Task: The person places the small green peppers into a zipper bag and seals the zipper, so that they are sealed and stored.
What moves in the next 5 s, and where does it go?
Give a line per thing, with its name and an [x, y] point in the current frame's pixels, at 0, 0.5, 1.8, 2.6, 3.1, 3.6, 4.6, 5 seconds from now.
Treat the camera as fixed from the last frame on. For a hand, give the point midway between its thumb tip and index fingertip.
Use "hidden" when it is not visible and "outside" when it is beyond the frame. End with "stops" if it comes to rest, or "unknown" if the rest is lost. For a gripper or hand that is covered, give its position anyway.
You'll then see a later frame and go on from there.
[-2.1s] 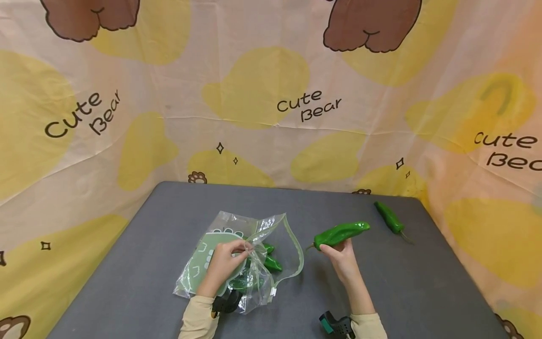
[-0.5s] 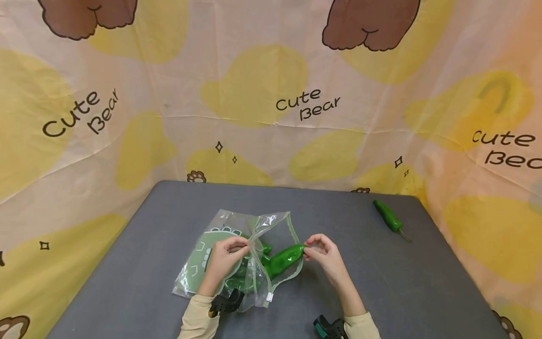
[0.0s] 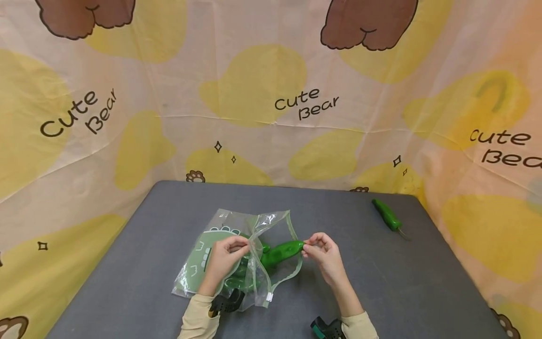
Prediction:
green pepper: [279, 253] [270, 257] [261, 271] [265, 267] stops
left hand: [247, 247] [249, 247] [251, 245] [239, 240] [237, 239] stops
right hand: [302, 246] [291, 254] [276, 264] [287, 254] [302, 245] [327, 231] [376, 204] [390, 210]

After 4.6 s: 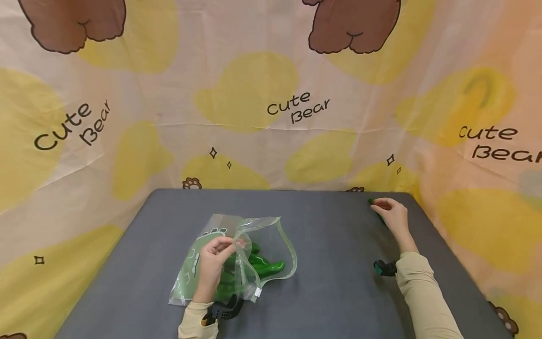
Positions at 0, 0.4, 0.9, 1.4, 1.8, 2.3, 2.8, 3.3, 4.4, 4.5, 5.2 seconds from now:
green pepper: [380, 211] [380, 211] [381, 212] [378, 213] [376, 215] [384, 217] [390, 220] [383, 224] [342, 223] [340, 226] [316, 236]
right hand: [371, 204] [386, 209] [388, 215] [389, 225] [386, 230] [389, 229] [389, 232] [381, 235] [331, 232] [329, 234] [304, 244]

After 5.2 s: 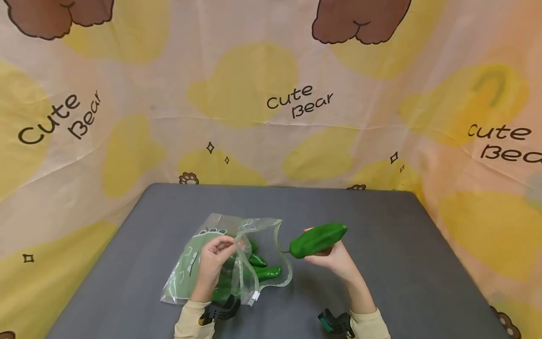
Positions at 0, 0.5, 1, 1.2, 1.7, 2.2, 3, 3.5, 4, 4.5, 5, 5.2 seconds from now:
green pepper: [317, 240] [309, 246] [298, 250] [294, 253] [291, 254] [291, 253] [274, 264] [259, 268] stops
left hand: [233, 246] [235, 246] [235, 245] [234, 246] [234, 245] [233, 245] [232, 245] [233, 245] [236, 245] [251, 250] [262, 255] [266, 258]
right hand: [303, 245] [300, 249] [295, 249] [292, 251] [295, 249] [298, 248] [293, 254] [289, 258] [293, 255] [293, 259] [279, 295] [281, 302]

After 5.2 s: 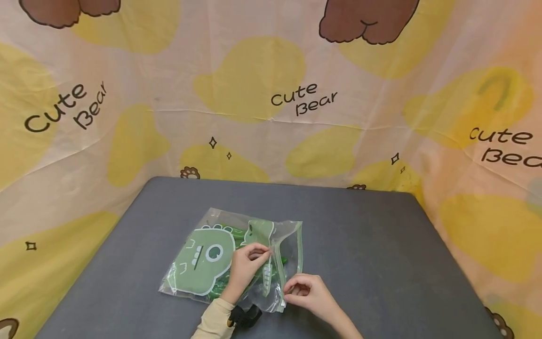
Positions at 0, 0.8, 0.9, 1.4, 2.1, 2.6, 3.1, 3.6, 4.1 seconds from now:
left hand: [267, 253] [275, 261] [275, 261] [274, 262] [280, 270] [296, 320] stops
right hand: [281, 296] [282, 312] [283, 314] [293, 313] [294, 312] [297, 311] [297, 308] [296, 302] [295, 283]

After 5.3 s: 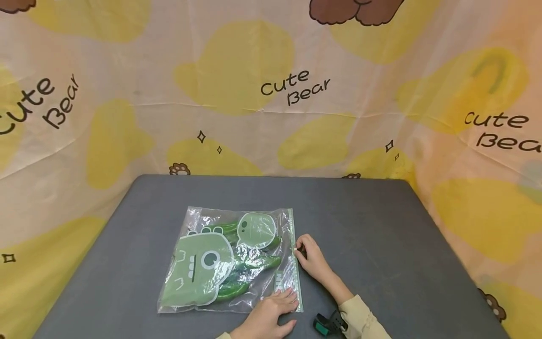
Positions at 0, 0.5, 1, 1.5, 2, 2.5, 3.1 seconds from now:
right hand: [293, 250] [295, 240] [297, 231] [296, 225] [294, 221] stops

